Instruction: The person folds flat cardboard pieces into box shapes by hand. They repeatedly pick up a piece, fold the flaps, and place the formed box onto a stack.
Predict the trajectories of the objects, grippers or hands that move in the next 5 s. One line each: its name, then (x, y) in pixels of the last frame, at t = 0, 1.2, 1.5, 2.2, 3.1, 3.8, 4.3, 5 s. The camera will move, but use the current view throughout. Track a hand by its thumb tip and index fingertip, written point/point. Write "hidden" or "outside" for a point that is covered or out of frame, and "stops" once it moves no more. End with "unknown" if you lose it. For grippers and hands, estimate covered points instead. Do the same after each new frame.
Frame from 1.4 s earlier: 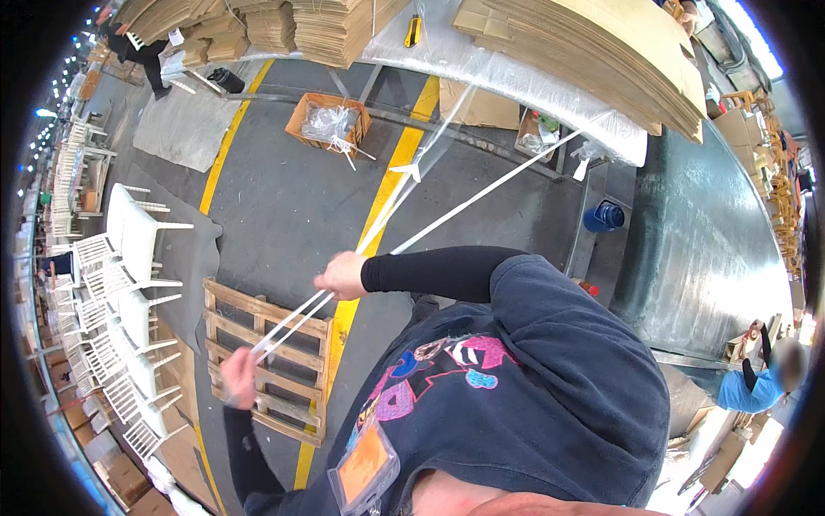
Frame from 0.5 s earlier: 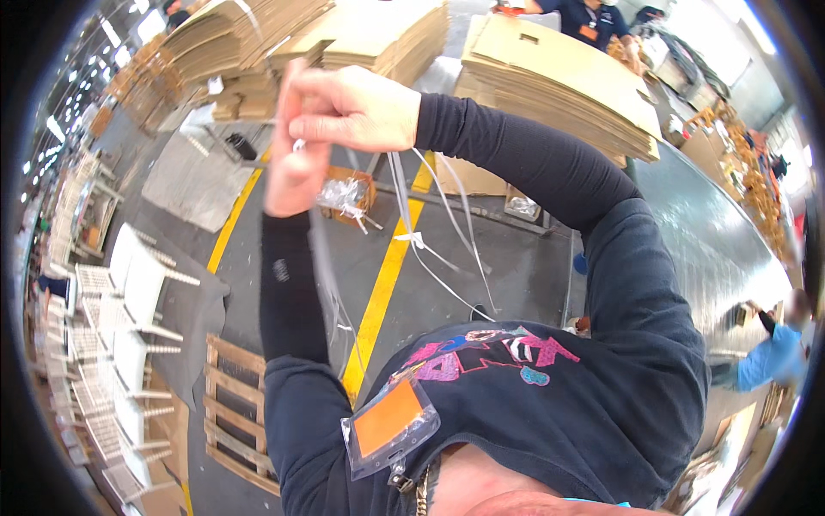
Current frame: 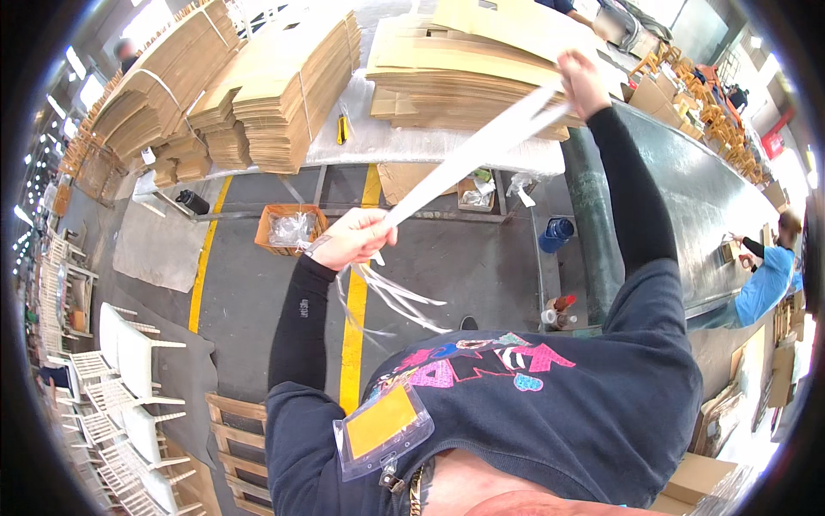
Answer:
bunch of white plastic straps: (425, 191) (520, 172) (541, 166) (509, 205) (484, 223) (378, 206) (305, 196) hidden
left hand: (388, 219)/(389, 244) (518, 189)/(516, 207) (509, 189)/(503, 197) (502, 220)/(494, 229) (452, 224)/(460, 223) (357, 207)/(366, 213) (273, 185)/(275, 202) (387, 36)/(387, 49)
right hand: (559, 53)/(555, 54) (545, 159)/(517, 151) (551, 136)/(542, 152) (498, 228)/(495, 232) (467, 223)/(460, 226) (370, 204)/(351, 189) (364, 198)/(376, 206) (638, 89)/(652, 102)

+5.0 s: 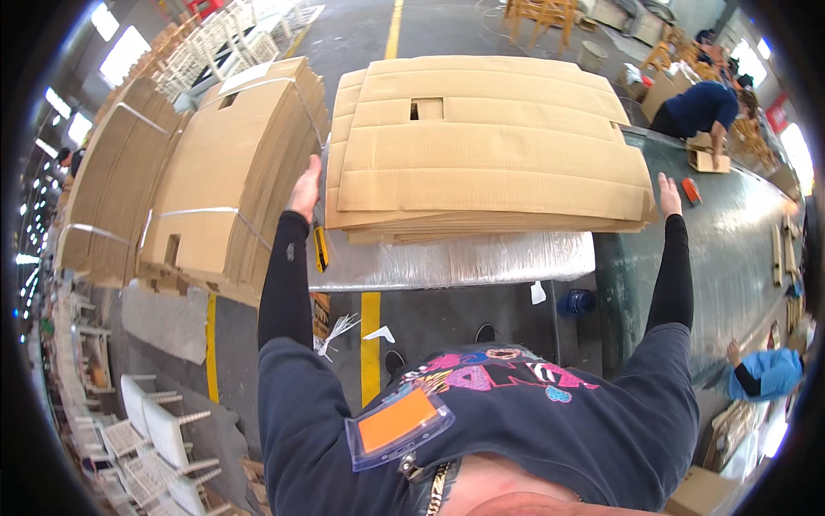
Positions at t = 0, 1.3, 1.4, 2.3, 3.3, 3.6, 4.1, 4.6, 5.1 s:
creased flat cardboard piece: (490, 139) (473, 162) (473, 161) (527, 166) (529, 183) (521, 188) (497, 168) (498, 160) (505, 174)
unstrapped stack of flat cardboard: (482, 160) (458, 181) (458, 181) (446, 172) stops
left hand: (316, 153)/(321, 160) (323, 204)/(297, 201) (321, 206)/(295, 204) (356, 262)/(368, 214) (406, 278)/(414, 258) (413, 297)/(421, 273) (418, 284)/(425, 267) (422, 302)/(429, 272) (430, 313)/(432, 288)
right hand: (658, 166)/(668, 171) (582, 153)/(605, 157) (585, 155)/(608, 157) (565, 228)/(556, 184) (575, 245)/(566, 226) (461, 176)/(441, 151) (436, 202)/(420, 173) (426, 167)/(411, 148) (440, 134)/(440, 105)

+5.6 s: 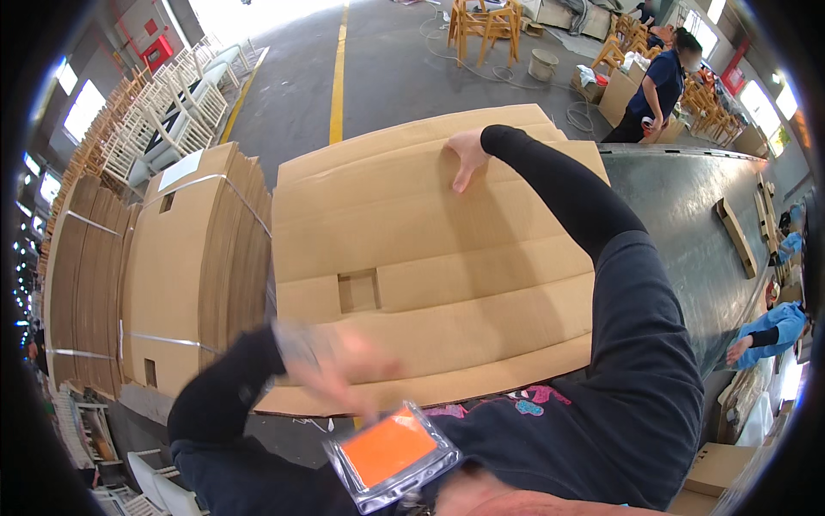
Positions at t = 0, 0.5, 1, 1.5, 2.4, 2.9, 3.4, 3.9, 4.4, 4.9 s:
creased flat cardboard piece: (445, 271) (428, 201) (489, 202) (681, 206) (742, 326) stops
creased flat cardboard piece: hidden hidden hidden (461, 237) (475, 249) (486, 261) (516, 274) (511, 257) (503, 295) (505, 293)
left hand: (376, 387)/(390, 345) (362, 202)/(355, 169) (327, 131)/(309, 97) (370, 293)/(332, 257) (387, 253)/(356, 233) (424, 332)/(394, 278) (390, 360)/(400, 331) (398, 339)/(405, 323) (447, 402)/(456, 379) (449, 407)/(451, 396)
right hand: (459, 195)/(449, 165) (456, 193)/(458, 160) (531, 130)/(542, 126) (698, 253)/(687, 262) (595, 267)/(620, 245) (559, 326)/(551, 296) (586, 317)/(573, 299) (577, 305)/(566, 296) (440, 291)/(420, 261) (437, 273)/(424, 239)

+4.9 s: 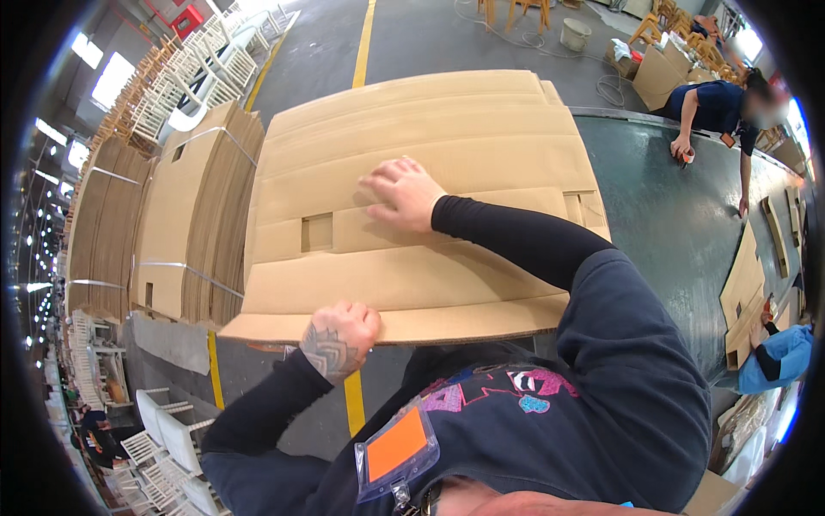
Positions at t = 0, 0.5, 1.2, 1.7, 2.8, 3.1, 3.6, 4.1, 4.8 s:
creased flat cardboard piece: (419, 226) (400, 218) (386, 198) (391, 198) (582, 140) (687, 226) (733, 314) stops
creased flat cardboard piece: hidden hidden hidden hidden hidden (433, 185) (427, 166) (387, 188) (393, 175)
unstrapped stack of flat cardboard: (423, 178) (423, 178) (423, 178) (423, 178) (423, 178) (423, 178) (430, 181) (410, 190) (417, 178)
left hand: (360, 338)/(361, 326) (376, 344)/(379, 331) (355, 144)/(354, 120) (367, 135)/(361, 116) (531, 20)/outside (390, 195)/(389, 131) (377, 286)/(382, 215) (366, 275)/(368, 229) (363, 254)/(364, 202)
right hand: (374, 207)/(367, 176) (438, 149)/(443, 116) (428, 135)/(435, 107) (371, 209)/(347, 188) (686, 134)/(687, 122) (752, 253)/(756, 253) (490, 286)/(467, 228) (495, 268)/(476, 222) (500, 241)/(479, 198)

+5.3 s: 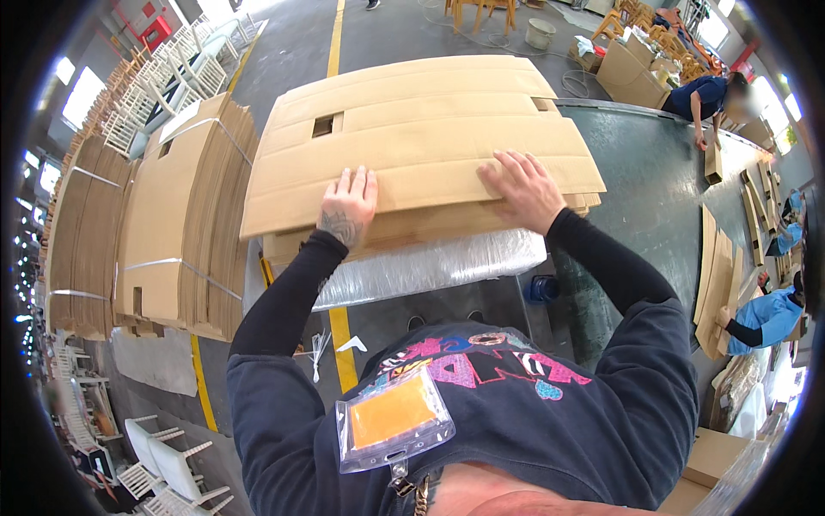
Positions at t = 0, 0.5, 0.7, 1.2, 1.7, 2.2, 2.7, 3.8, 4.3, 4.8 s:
creased flat cardboard piece: (425, 139) (438, 145) (424, 152) (427, 152) (441, 175) (434, 159) (418, 172) (407, 129) (413, 137) (413, 120)
left hand: (369, 194)/(370, 172) (376, 214)/(380, 185) (384, 218)/(388, 189) (369, 244)/(375, 223) (380, 288)/(394, 261) (363, 267)/(370, 256) (377, 290)/(386, 277) (400, 284)/(402, 267) (360, 123)/(356, 102) (367, 136)/(353, 115)
right hand: (503, 197)/(490, 167) (518, 194)/(505, 168) (535, 192)/(521, 171) (543, 206)/(522, 197) (435, 185)/(430, 160) (380, 180)/(372, 155) (348, 200)/(345, 181) (431, 109)/(432, 98) (436, 112)/(428, 94) (437, 119)/(438, 102)

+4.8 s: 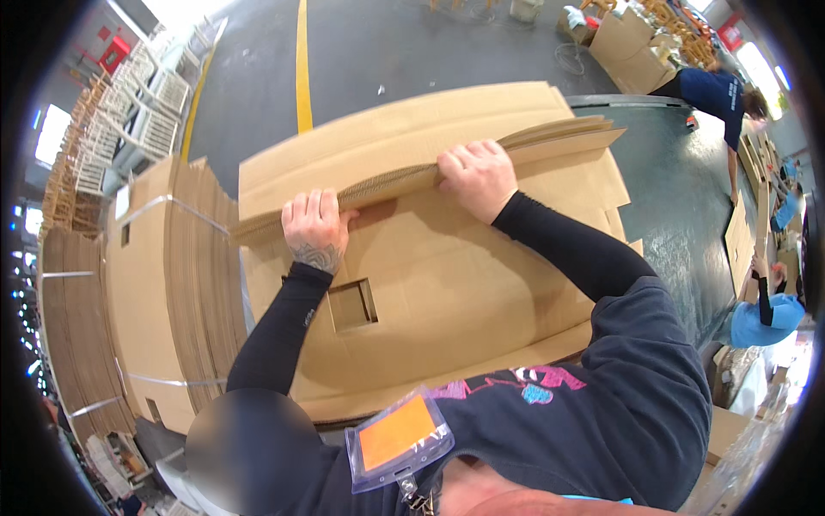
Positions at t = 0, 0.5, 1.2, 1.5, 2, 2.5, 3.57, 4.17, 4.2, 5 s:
creased flat cardboard piece: (436, 264) (655, 188) (742, 291) stops
unstrapped stack of flat cardboard: (415, 206) (415, 206) (415, 206) (436, 213) (442, 216) (449, 204) (443, 197) (437, 199) stops
left hand: (355, 214)/(332, 193) (216, 180)/(175, 160) (308, 324)/(266, 290) (231, 315)/(259, 289) (243, 307)/(288, 285) (264, 300)/(305, 274) (281, 324)/(295, 299) (300, 339)/(285, 315) (298, 340)/(285, 316) (305, 330)/(269, 315)
right hand: (445, 183)/(446, 164) (684, 115)/(683, 116) (648, 207)/(651, 186) (618, 202)/(612, 193) (622, 196)/(599, 201) (613, 176)/(581, 185) (630, 183)/(604, 183) (626, 198)/(617, 185) (625, 198)/(617, 185) (609, 197)/(617, 177)

